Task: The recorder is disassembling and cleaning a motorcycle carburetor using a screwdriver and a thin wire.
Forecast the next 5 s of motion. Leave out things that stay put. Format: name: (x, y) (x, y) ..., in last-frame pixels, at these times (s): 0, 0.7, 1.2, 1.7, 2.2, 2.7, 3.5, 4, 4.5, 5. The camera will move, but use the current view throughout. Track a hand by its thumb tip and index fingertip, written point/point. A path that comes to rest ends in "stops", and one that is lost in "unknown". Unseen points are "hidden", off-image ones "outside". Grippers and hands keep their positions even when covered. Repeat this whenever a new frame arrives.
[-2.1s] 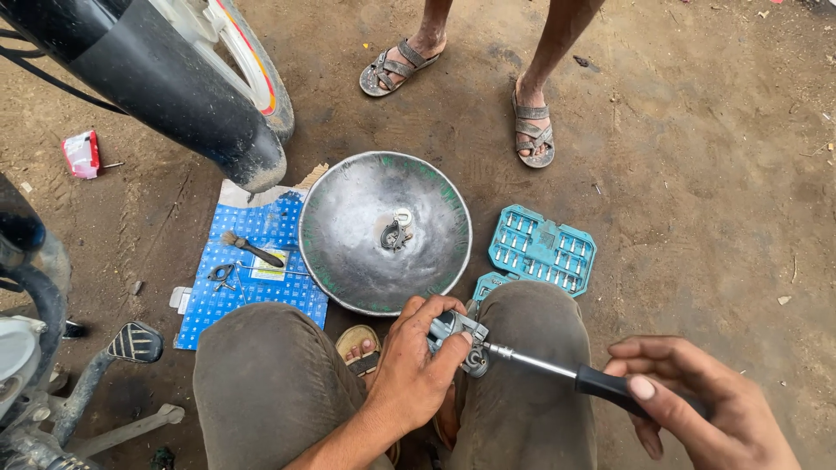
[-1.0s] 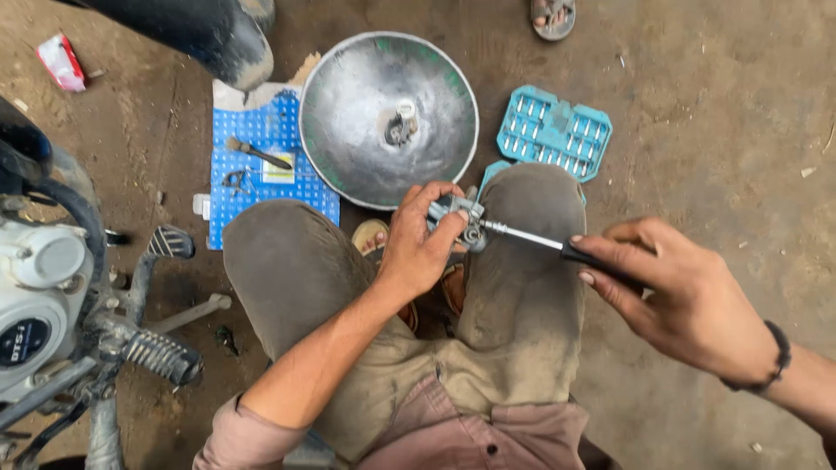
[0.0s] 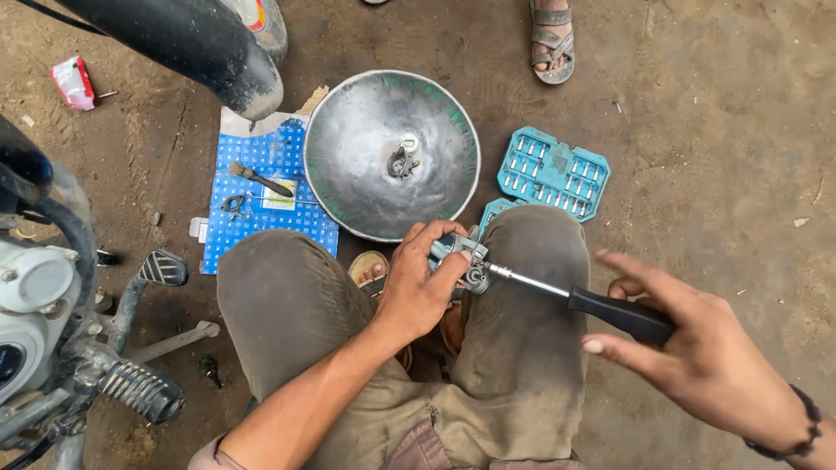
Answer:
grey metal carburetor: (461, 261) (460, 260) (462, 261) (462, 261) (462, 262) (467, 262) (469, 269) (466, 267) (459, 266) (386, 170)
black-handled screwdriver: (577, 299) (575, 302) (573, 301) (575, 309) (574, 301) (586, 316) (592, 306) (581, 294) (587, 275) (475, 163)
left hand: (462, 256)/(461, 238) (467, 256)/(461, 235) (470, 260)/(465, 237) (468, 265)/(465, 239) (470, 266)/(465, 237) (483, 277)/(471, 237) (470, 270)/(468, 243) (474, 269)/(469, 239) (469, 263)/(462, 237) (406, 171)/(381, 137)
right hand: (589, 343)/(600, 265) (590, 336)/(587, 300) (617, 327)/(579, 302) (625, 338)/(582, 311) (587, 327)/(600, 281) (599, 341)/(609, 313) (597, 312)/(596, 289) (584, 308)/(591, 292) (583, 283)/(561, 251) (427, 167)/(427, 170)

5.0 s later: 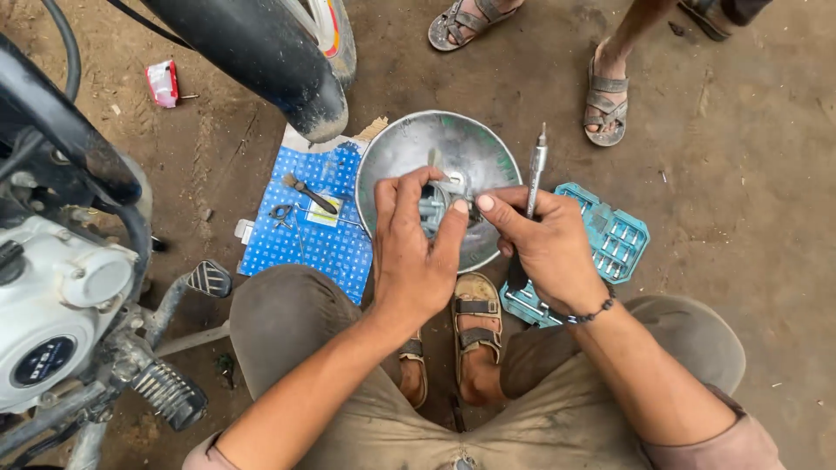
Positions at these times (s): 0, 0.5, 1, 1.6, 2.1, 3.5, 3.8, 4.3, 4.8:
grey metal carburetor: (441, 209) (445, 158) (445, 153) (443, 159) (440, 158) (382, 138) (385, 146) (411, 187) (329, 179)
black-handled screwdriver: (530, 209) (502, 188) (491, 188) (491, 192) (497, 191) (465, 207) (478, 195) (512, 225) (558, 266)
left hand: (462, 213)/(439, 175) (467, 164)/(436, 121) (466, 167)/(442, 121) (457, 164)/(428, 123) (458, 161)/(424, 125) (358, 108)/(372, 111) (363, 118)/(375, 119) (394, 156)/(400, 147) (290, 155)/(312, 143)
right hand: (481, 208)/(478, 209) (464, 169)/(458, 172) (462, 174)/(457, 180) (466, 169)/(453, 174) (472, 169)/(462, 170) (448, 200)/(448, 204) (466, 180)/(466, 176) (589, 256)/(577, 249) (580, 226)/(568, 222)

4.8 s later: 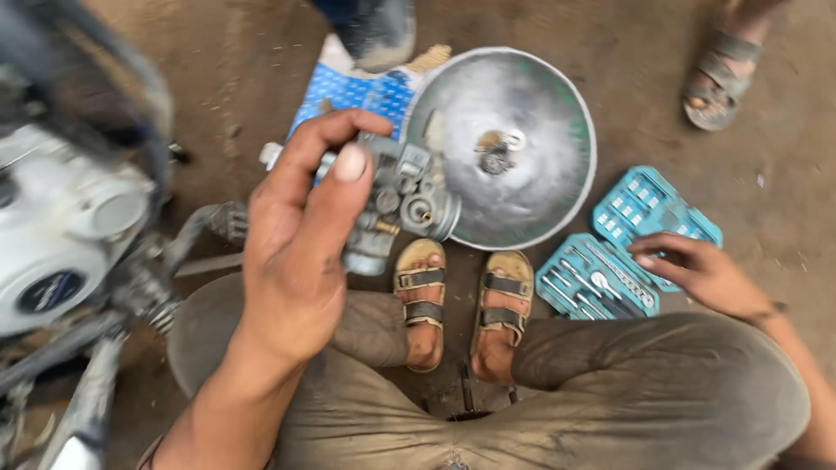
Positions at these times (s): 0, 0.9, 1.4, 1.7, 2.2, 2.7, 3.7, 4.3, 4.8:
grey metal carburetor: (395, 198) (246, 167) (267, 183) (304, 247) (474, 293) (514, 319) (498, 311) (496, 311) (490, 306)
long thin metal wire: hidden hidden hidden hidden outside (724, 404) (657, 415) (682, 407) (635, 415)
left hand: (352, 160)/(382, 138) (216, 128)/(252, 120) (231, 145)/(265, 121) (266, 223)/(295, 188) (464, 269)/(482, 252) (513, 287)/(524, 274) (504, 281)/(518, 271) (493, 279)/(511, 264) (494, 277)/(510, 263)
right hand: (645, 264)/(631, 254) (415, 178)/(409, 169) (397, 162)/(393, 163) (466, 153)/(450, 164) (661, 298)/(595, 290) (614, 363)/(585, 315) (528, 353)/(541, 307) (541, 341)/(543, 303) (504, 339)/(522, 301)

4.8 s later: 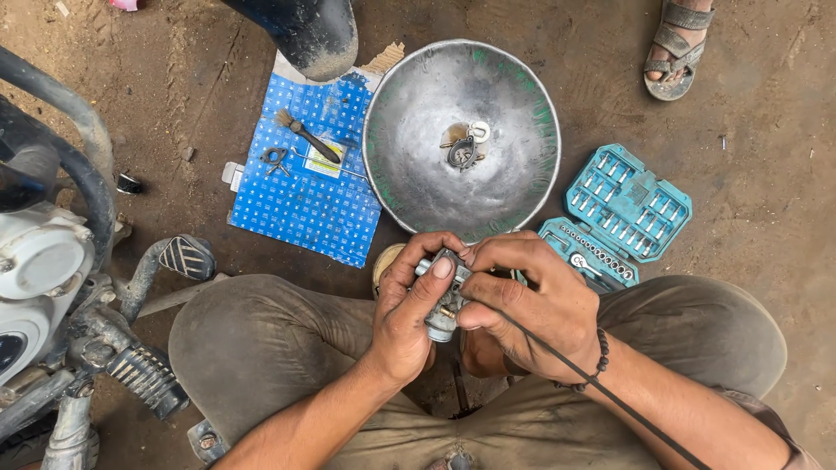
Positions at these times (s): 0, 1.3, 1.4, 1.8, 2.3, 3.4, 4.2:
grey metal carburetor: (445, 295) (453, 299) (452, 298) (457, 299) (455, 275) (373, 209) (373, 197)
long thin metal wire: (594, 381) (665, 339) (665, 336) (682, 348) (615, 237) (467, 143) (537, 46)
left hand: (444, 266)/(461, 249) (435, 271)/(452, 248) (435, 274)/(453, 249) (431, 274)/(454, 246) (449, 269)/(450, 237) (338, 177)/(345, 160) (348, 172)/(352, 155)
right hand: (453, 327)/(467, 286) (499, 307)/(483, 285) (508, 315)/(490, 292) (537, 332)/(508, 297) (588, 207)/(556, 188) (485, 143)/(469, 139) (509, 22)/(476, 22)

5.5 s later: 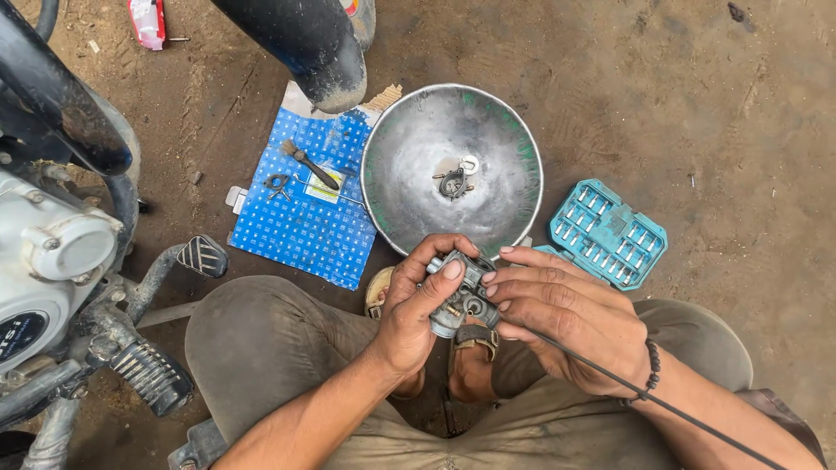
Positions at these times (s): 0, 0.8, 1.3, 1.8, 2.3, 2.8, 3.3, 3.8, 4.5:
long thin metal wire: (634, 388) (598, 393) (588, 394) (599, 370) (620, 332) (652, 341) (595, 375) (585, 376) (579, 340)
right hand: (493, 331)/(504, 305) (485, 330)/(490, 303) (482, 330)/(484, 301) (483, 321)/(485, 290) (493, 310)/(491, 296) (511, 312)/(515, 296) (484, 326)/(489, 297) (483, 319)/(488, 293) (475, 305)/(480, 290)

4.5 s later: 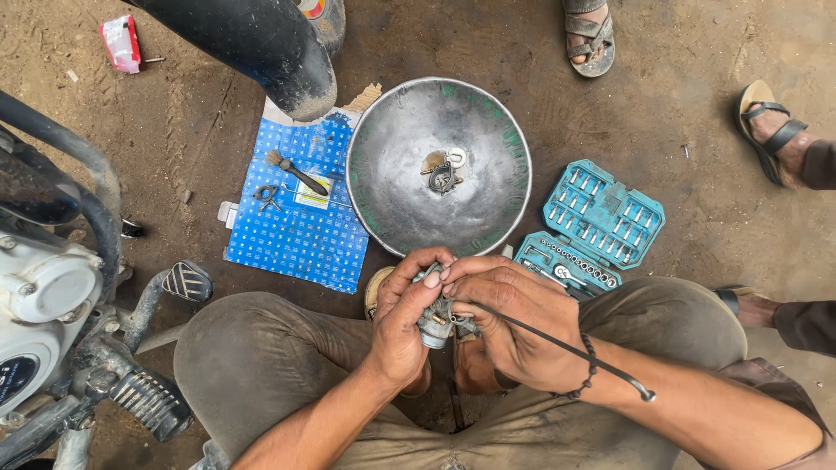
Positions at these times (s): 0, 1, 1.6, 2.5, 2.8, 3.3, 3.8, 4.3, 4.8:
long thin metal wire: (555, 339) (619, 341) (554, 359) (644, 298) (630, 386) (557, 389) (549, 390) (630, 325) (530, 392)
right hand: (451, 310)/(453, 296) (474, 314)/(479, 300) (446, 324)/(455, 301) (493, 307)/(491, 294) (481, 321)/(485, 309) (453, 320)/(461, 304) (453, 314)/(453, 299) (487, 308)/(479, 300) (451, 329)/(462, 311)

